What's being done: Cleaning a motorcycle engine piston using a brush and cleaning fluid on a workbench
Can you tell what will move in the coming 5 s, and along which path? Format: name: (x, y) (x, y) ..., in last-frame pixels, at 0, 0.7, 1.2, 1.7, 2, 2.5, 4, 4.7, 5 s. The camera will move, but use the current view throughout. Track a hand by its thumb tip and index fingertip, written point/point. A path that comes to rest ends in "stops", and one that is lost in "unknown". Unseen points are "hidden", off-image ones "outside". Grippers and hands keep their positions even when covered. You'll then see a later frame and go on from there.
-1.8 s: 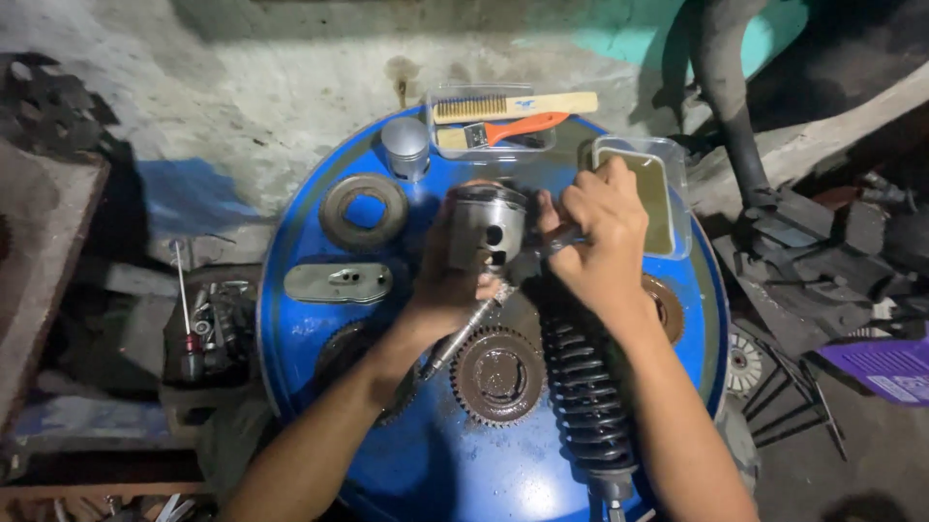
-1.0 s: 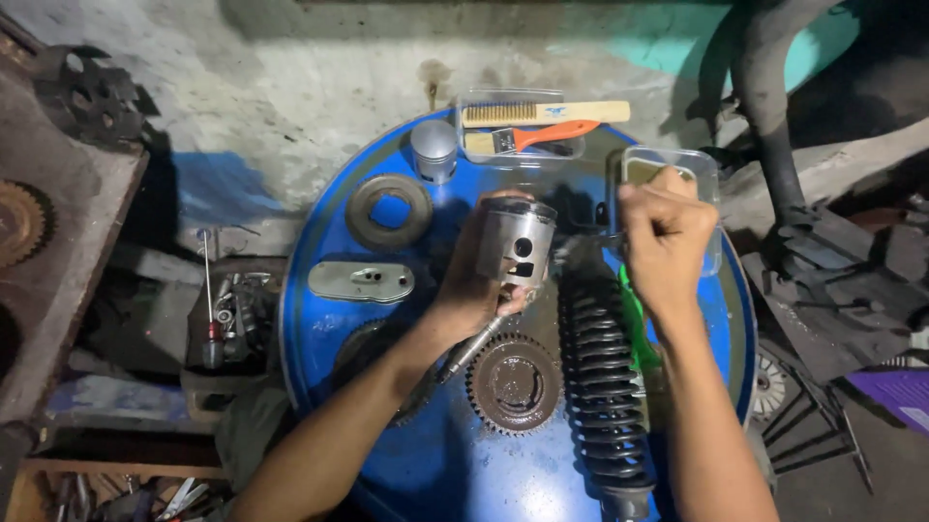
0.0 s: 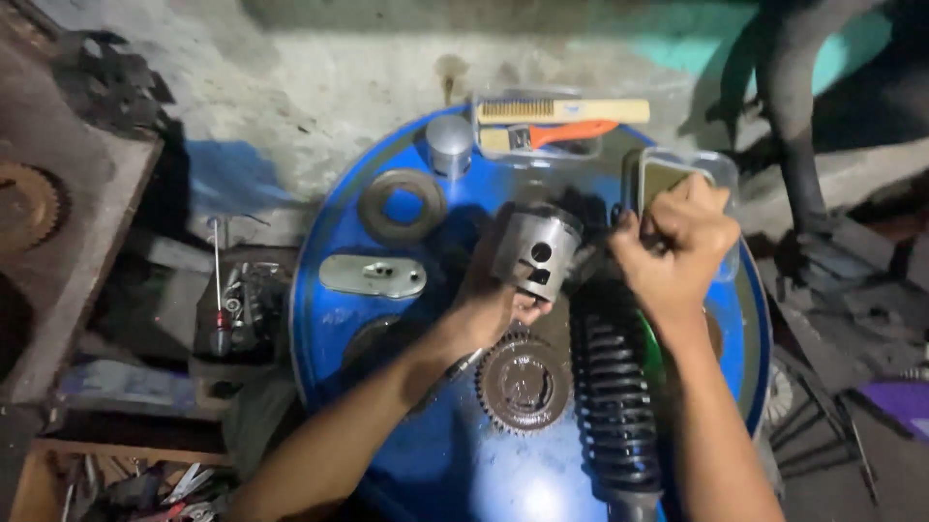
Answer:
small black brush: (598, 249) (581, 273) (585, 278) (576, 288) (582, 277) (575, 269) (586, 255) (548, 278) (563, 277)
left hand: (523, 277)/(539, 271) (532, 233)/(545, 243) (529, 240)/(541, 230) (550, 287)/(547, 285) (551, 307)/(548, 308) (525, 278)/(533, 272) (526, 287)/(533, 218) (534, 274)/(524, 210) (536, 270)/(524, 205)
right hand: (613, 229)/(640, 257) (593, 244)/(629, 279) (599, 252)/(635, 287) (593, 253)/(628, 292) (609, 246)/(634, 279) (601, 236)/(624, 269) (616, 229)/(639, 261) (595, 241)/(620, 283) (600, 245)/(625, 286)

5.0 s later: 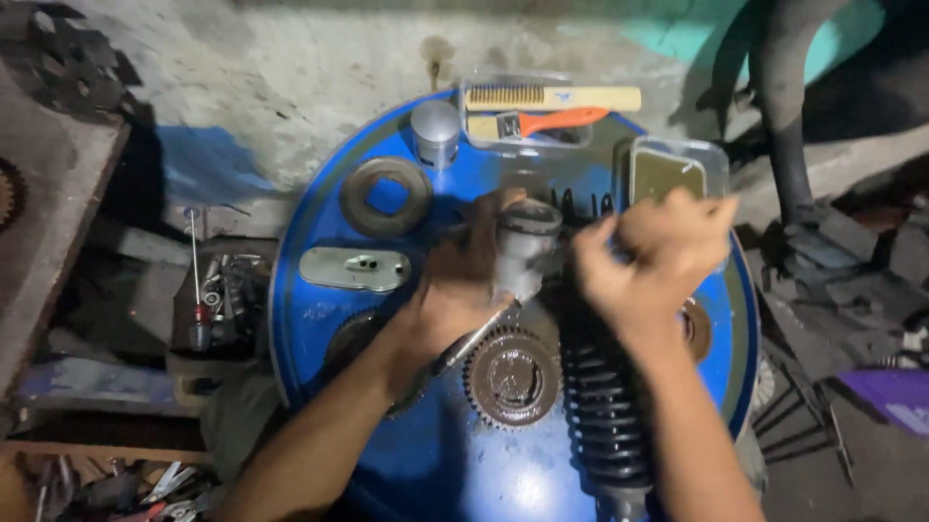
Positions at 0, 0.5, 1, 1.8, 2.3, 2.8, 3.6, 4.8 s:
silver piston with port holes: (525, 249) (525, 244) (521, 268) (517, 270) (515, 270) (512, 266) (515, 270) (523, 272)
small black brush: (559, 258) (558, 253) (552, 288) (551, 289) (539, 304) (535, 305) (528, 313) (593, 270)
left hand: (530, 251)/(519, 181) (516, 277)/(537, 194) (536, 288)/(546, 224) (539, 283)/(541, 222) (533, 276)/(543, 228) (530, 283)/(535, 227) (542, 290)/(539, 235) (543, 280)/(542, 230)
right hand: (597, 224)/(623, 267) (590, 221)/(621, 270) (602, 235)/(633, 277) (596, 236)/(624, 277) (597, 247)/(617, 280) (601, 243)/(613, 273) (606, 256)/(624, 289) (637, 237)/(648, 272)

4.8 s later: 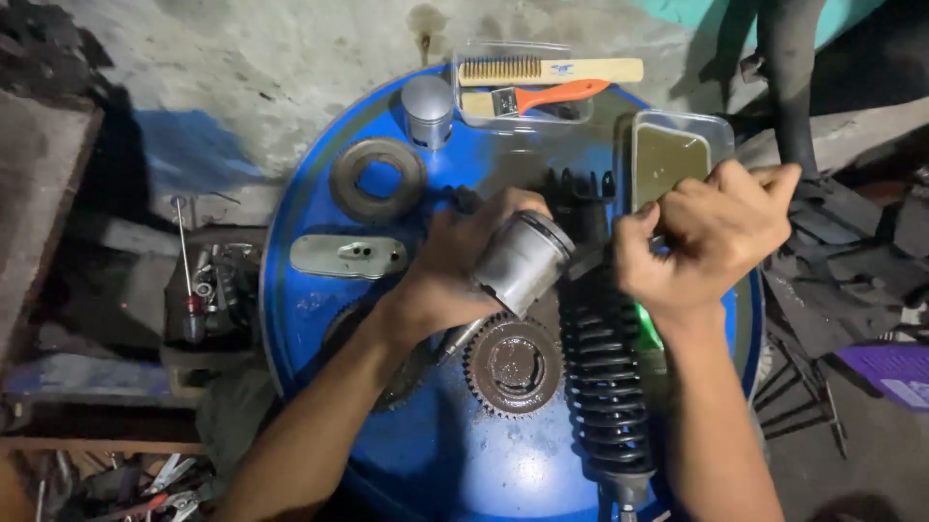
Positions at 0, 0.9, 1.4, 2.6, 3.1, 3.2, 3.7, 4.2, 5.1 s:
silver piston with port holes: (524, 261) (522, 234) (507, 228) (494, 222) (495, 214) (496, 212) (497, 243) (500, 271) (484, 279)
small black brush: (598, 258) (619, 162) (555, 206) (552, 196) (541, 237) (548, 234) (559, 264) (540, 273) (500, 319)
left hand: (546, 269)/(543, 218) (541, 245)/(531, 174) (530, 232)/(504, 173) (509, 213)/(482, 163) (507, 198)/(496, 143) (507, 198)/(497, 149) (529, 241)/(533, 194) (522, 269)/(531, 260) (501, 286)/(508, 271)
right hand: (643, 222)/(656, 259) (572, 190)/(635, 159) (504, 255)/(589, 190) (493, 264)/(574, 179) (559, 197)/(593, 237) (557, 196)/(594, 235) (572, 211)/(609, 249) (582, 226)/(613, 261) (536, 258)/(566, 287)

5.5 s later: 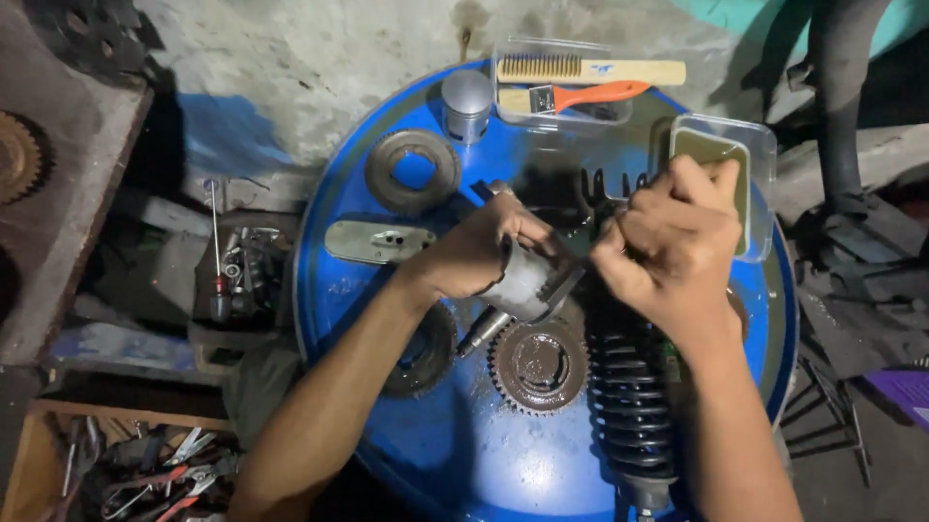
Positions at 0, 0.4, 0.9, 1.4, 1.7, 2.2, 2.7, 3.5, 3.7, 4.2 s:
silver piston with port holes: (531, 281) (516, 286) (527, 290) (530, 290) (520, 284) (531, 287) (529, 288) (530, 283) (516, 267) (526, 236)
small black brush: (572, 276) (541, 312) (566, 290) (567, 291) (542, 308) (558, 300) (570, 276) (567, 279) (524, 308) (613, 244)
left hand: (542, 270)/(567, 274) (549, 279)/(555, 269) (558, 297)/(571, 275) (568, 280)/(573, 265) (551, 271)/(532, 273) (565, 275)/(568, 270) (527, 277)/(554, 276) (550, 273)/(573, 272) (546, 251)/(541, 264) (571, 232)/(561, 196)
right hand: (605, 235)/(627, 267) (584, 231)/(597, 268) (605, 218)/(625, 256) (590, 235)/(616, 267) (581, 241)/(606, 274) (584, 240)/(611, 274) (602, 231)/(634, 270) (606, 241)/(628, 274) (526, 270)/(570, 301) (669, 187)/(686, 254)

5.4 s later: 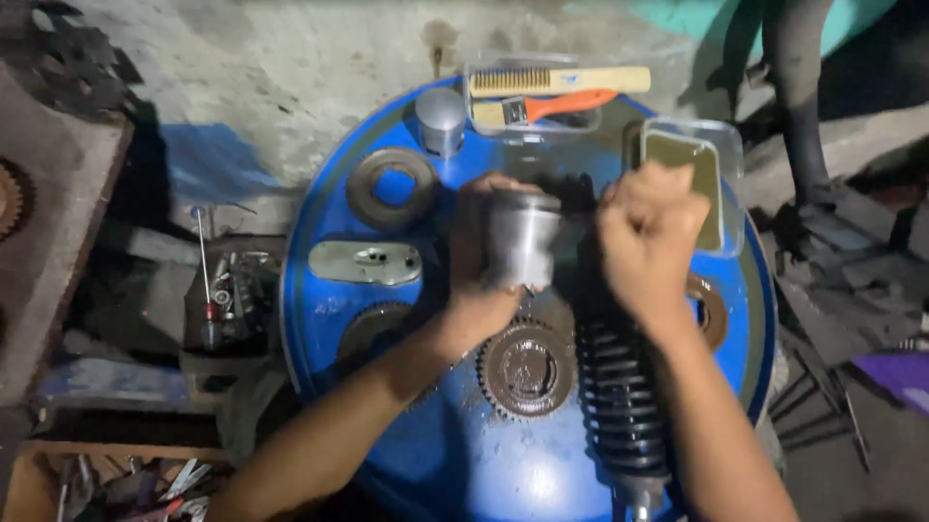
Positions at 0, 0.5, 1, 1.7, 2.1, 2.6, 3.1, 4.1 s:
silver piston with port holes: (523, 241) (520, 243) (527, 239) (512, 236) (525, 237) (512, 234) (506, 245) (498, 223)
small black brush: (584, 220) (577, 221) (574, 220) (589, 230) (711, 196) (714, 186) (772, 150) (638, 170)
left hand: (549, 261)/(537, 203) (530, 248)/(516, 191) (542, 238)/(529, 182) (517, 208)/(531, 192) (556, 256)/(557, 203) (457, 226)/(546, 193) (518, 277)/(534, 198) (440, 232)/(514, 164)
right hand: (606, 203)/(616, 248) (607, 202)/(616, 244) (608, 205)/(617, 242) (626, 197)/(627, 237) (730, 187)/(754, 202) (727, 178)/(752, 191) (739, 126)/(762, 150) (644, 171)/(668, 181)

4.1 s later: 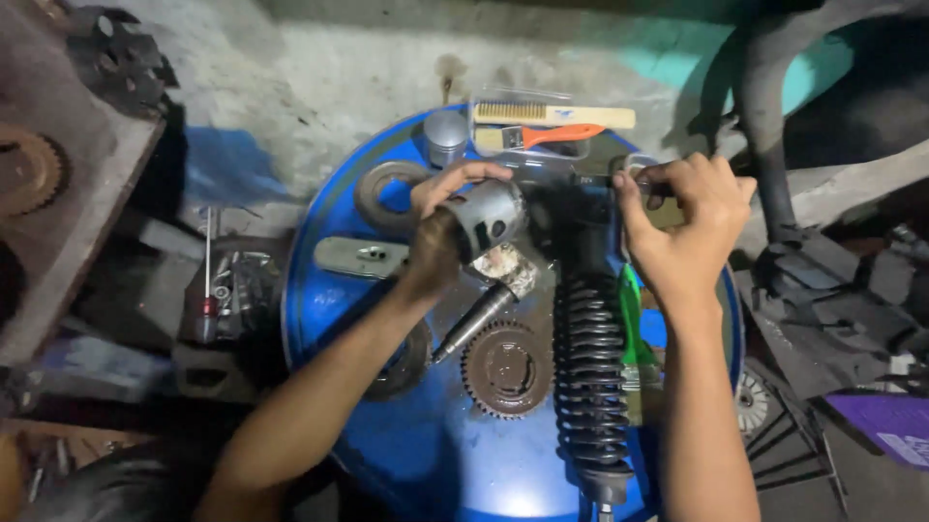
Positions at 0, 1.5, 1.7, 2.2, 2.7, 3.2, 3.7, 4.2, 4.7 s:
silver piston with port holes: (483, 219) (482, 234) (482, 235) (472, 231) (492, 242) (503, 259) stops
small black brush: (610, 184) (502, 257) (493, 265) (536, 239) (538, 259) (542, 263) (521, 276) (532, 276) (529, 276)
left hand: (431, 217)/(502, 172) (518, 230)/(509, 191) (496, 209)/(506, 192) (435, 204)/(507, 196) (493, 222)/(527, 211) (518, 234)/(542, 239) (504, 251)/(526, 239) (494, 242)/(536, 237) (486, 221)/(532, 238)
right hand: (615, 185)/(635, 195) (512, 235)/(541, 261) (519, 236)/(547, 256) (542, 220)/(562, 256) (562, 224)/(587, 268) (566, 233)/(591, 270) (540, 246)/(567, 279) (555, 246)/(579, 278) (561, 239)/(584, 276)

